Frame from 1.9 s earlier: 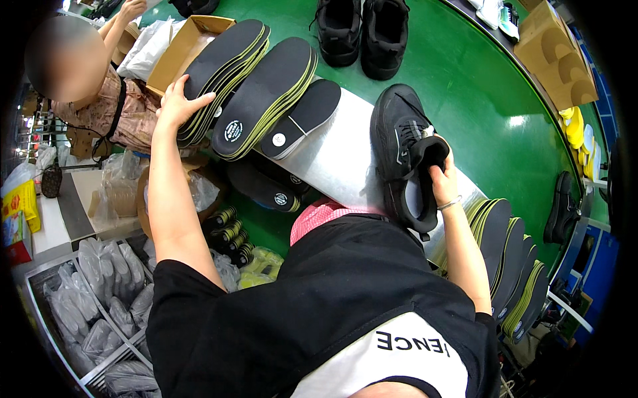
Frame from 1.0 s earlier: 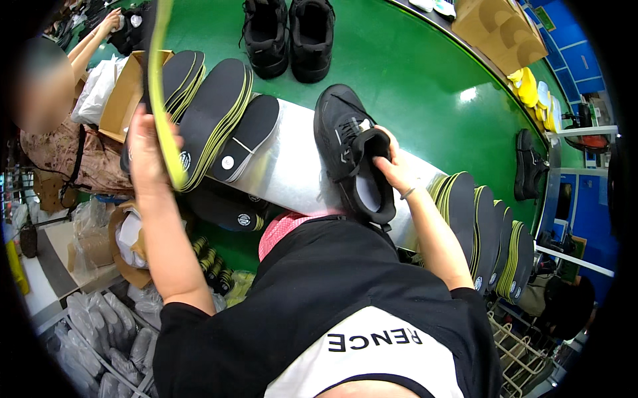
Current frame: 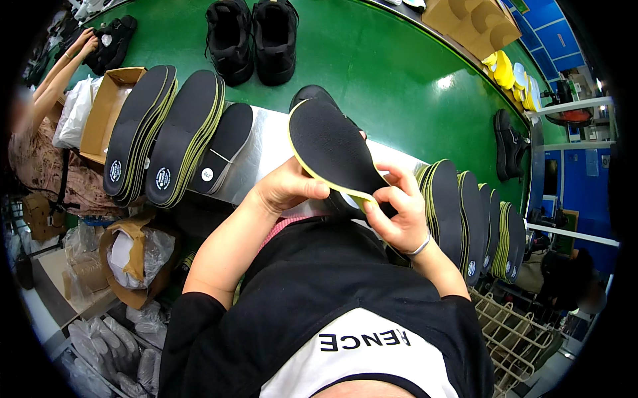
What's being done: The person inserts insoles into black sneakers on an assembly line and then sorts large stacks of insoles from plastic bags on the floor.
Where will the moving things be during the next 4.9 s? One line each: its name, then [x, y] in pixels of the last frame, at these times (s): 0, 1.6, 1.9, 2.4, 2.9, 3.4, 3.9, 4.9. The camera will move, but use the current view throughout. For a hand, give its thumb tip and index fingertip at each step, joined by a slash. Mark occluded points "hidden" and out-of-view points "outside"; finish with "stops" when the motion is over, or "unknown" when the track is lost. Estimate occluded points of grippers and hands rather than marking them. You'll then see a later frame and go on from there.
black sneaker: [317, 98] [332, 152] [334, 149] [329, 146] [325, 147] [328, 147] [325, 147] [331, 146]
black insole with yellow-green underside: [339, 159] [382, 194] [379, 195] [361, 183] [352, 172] hidden hidden hidden
left hand: [331, 184]/[348, 132] [339, 128]/[335, 111] [349, 127]/[344, 120] [344, 123]/[338, 118] [342, 134]/[338, 127] [343, 134]/[339, 127] [339, 131]/[335, 122] [341, 128]/[337, 120]
right hand: [365, 208]/[377, 201] [396, 215]/[405, 215] [343, 173]/[347, 170] [371, 222]/[387, 214] [344, 191]/[346, 188] [348, 189]/[347, 185] [342, 181]/[343, 177] [336, 213]/[333, 171]

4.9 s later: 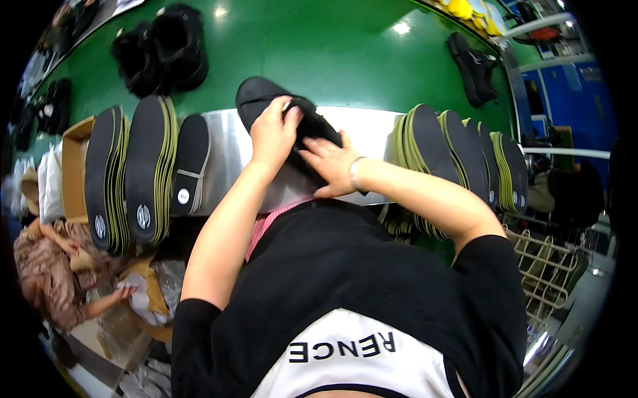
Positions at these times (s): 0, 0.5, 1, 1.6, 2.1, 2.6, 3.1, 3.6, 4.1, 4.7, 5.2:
black sneaker: [291, 129] [280, 131] [259, 135] [237, 151] [256, 126] [248, 121] stops
black sneaker: [473, 69] [473, 69] [473, 69] [468, 62] [429, 49] [340, 120] [337, 133] [333, 134] [330, 133] [330, 126] [326, 125]
black insole with yellow-green underside: hidden [289, 162] [256, 166] [251, 165] stops
black insole with yellow-green underside: [146, 166] [146, 166] [146, 166] [146, 166] [146, 166] [146, 166] [146, 166] [146, 166] [146, 166] [147, 152] [137, 134]
left hand: [296, 107]/[290, 100] [260, 102]/[265, 94] [257, 150]/[214, 124] [222, 178]/[197, 159] [217, 150]/[197, 117] [347, 141]/[334, 97] [329, 116]/[324, 87] [333, 102]/[325, 87] [335, 101]/[326, 84] [165, 181]/[133, 161] [130, 164]/[118, 144]
right hand: [320, 193]/[305, 152] [320, 160]/[315, 138] [459, 102]/[465, 97] [475, 91]/[475, 88] [433, 60]/[434, 52] [343, 195]/[346, 182] [347, 113]/[346, 108] [348, 98]/[339, 103] [349, 97]/[341, 97] [379, 122]/[379, 109] [396, 89]/[398, 79]

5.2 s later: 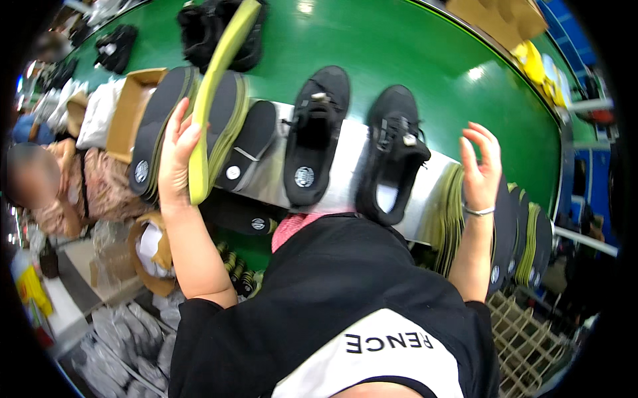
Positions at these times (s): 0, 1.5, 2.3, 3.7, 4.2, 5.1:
black insole with yellow-green underside: [211, 99] [443, 248] [423, 209] [407, 179] hidden hidden
left hand: [199, 127]/[188, 102] [420, 137]/[417, 126] [416, 149]/[413, 142] [412, 148]/[408, 143] [410, 149]/[406, 142] [416, 152]/[422, 141]
right hand: [464, 143]/[467, 134] [441, 241]/[434, 252] [416, 194]/[421, 192] [416, 200]/[416, 196] [413, 197]/[413, 195] [420, 198]/[408, 185]

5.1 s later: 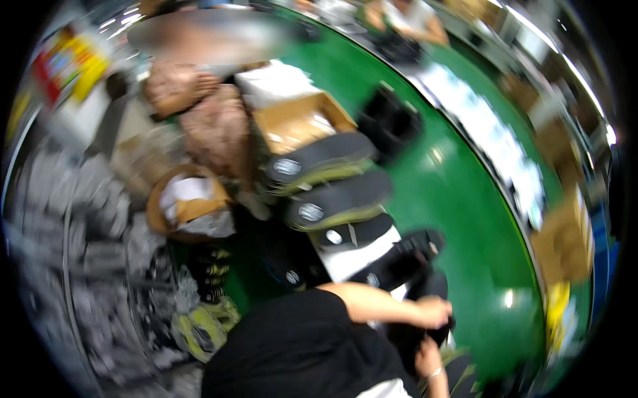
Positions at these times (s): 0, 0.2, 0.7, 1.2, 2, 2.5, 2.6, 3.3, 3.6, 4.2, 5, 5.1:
black sneaker: [399, 261] [399, 261] [399, 261] [399, 261] [399, 261] [399, 261] [399, 261] [408, 259] [408, 265] [426, 263] [439, 191] [439, 191]
black sneaker: [424, 313] [439, 298] [436, 271] [424, 304] [416, 315] [421, 313] [424, 302] [436, 279] [437, 280] [462, 271] [455, 219] [455, 219]
left hand: [445, 320]/[453, 317] [450, 319]/[453, 314] [449, 301]/[449, 296] [442, 308]/[441, 300] [445, 304]/[441, 307] [445, 314]/[441, 308] [432, 304]/[430, 294] [394, 323]/[389, 312] [398, 328]/[393, 316] [411, 324]/[418, 308] [373, 306]/[380, 294] [378, 309]/[389, 298]
right hand: [419, 352]/[418, 339] [417, 315]/[418, 305] [389, 252]/[388, 240] [414, 311]/[415, 300] [396, 366]/[401, 355] [391, 357]/[406, 341] [392, 347]/[407, 329] [398, 306]/[405, 296] [409, 310]/[413, 307] [444, 274]/[450, 274] [456, 314]/[458, 309] [467, 338]/[471, 334]

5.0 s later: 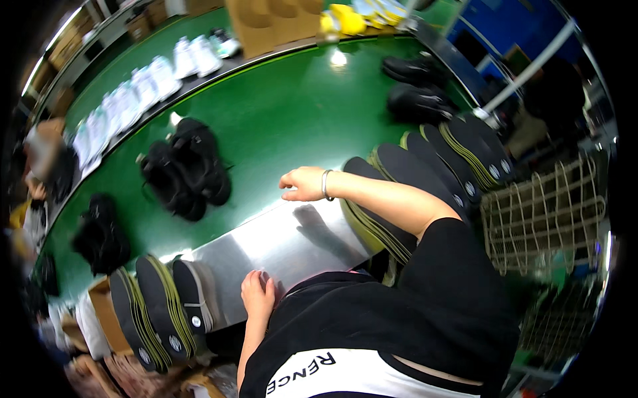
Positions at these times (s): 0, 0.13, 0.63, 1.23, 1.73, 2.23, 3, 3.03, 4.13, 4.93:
black sneaker: [421, 103] [421, 103] [419, 106] [403, 96] [293, 116] [268, 235] [267, 237] stops
left hand: [270, 282]/[259, 273] [276, 274]/[264, 261] [290, 277]/[264, 252] [290, 284]/[262, 260] [294, 204]/[251, 186] [279, 249]/[250, 227] [258, 212]/[257, 201] [258, 212]/[257, 201] [216, 270]/[196, 254] [144, 342]/[125, 343]
right hand: [284, 197]/[283, 187] [322, 177]/[321, 167] [447, 113]/[446, 106] [411, 82]/[412, 80] [314, 100]/[323, 109] [288, 226]/[290, 215] [261, 196]/[271, 210] [262, 196]/[271, 210] [302, 240]/[297, 205] [327, 146]/[317, 143]

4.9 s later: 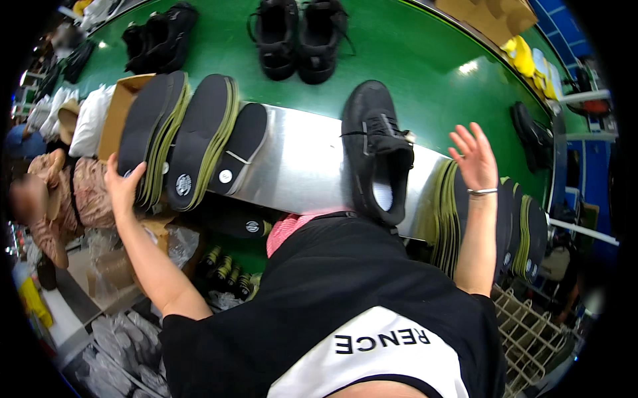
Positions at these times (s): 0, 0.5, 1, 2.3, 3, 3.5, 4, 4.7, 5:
black insole with yellow-green underside: [143, 124] [346, 113] [403, 161] [384, 182] [386, 174] [384, 165] hidden hidden hidden
left hand: [141, 163]/[116, 152] [363, 167]/[358, 144] [409, 175]/[415, 138] [392, 128]/[384, 125] [393, 129]/[385, 125] [392, 130]/[386, 124] [390, 132]/[385, 126] [373, 130]/[371, 124] [376, 133]/[372, 126]
right hand: [483, 134]/[470, 123] [390, 185]/[402, 146] [413, 222]/[422, 203] [379, 202]/[396, 186] [391, 188]/[393, 189] [384, 185]/[383, 180] [387, 190]/[387, 190] [368, 209]/[375, 209] [348, 158]/[349, 155]

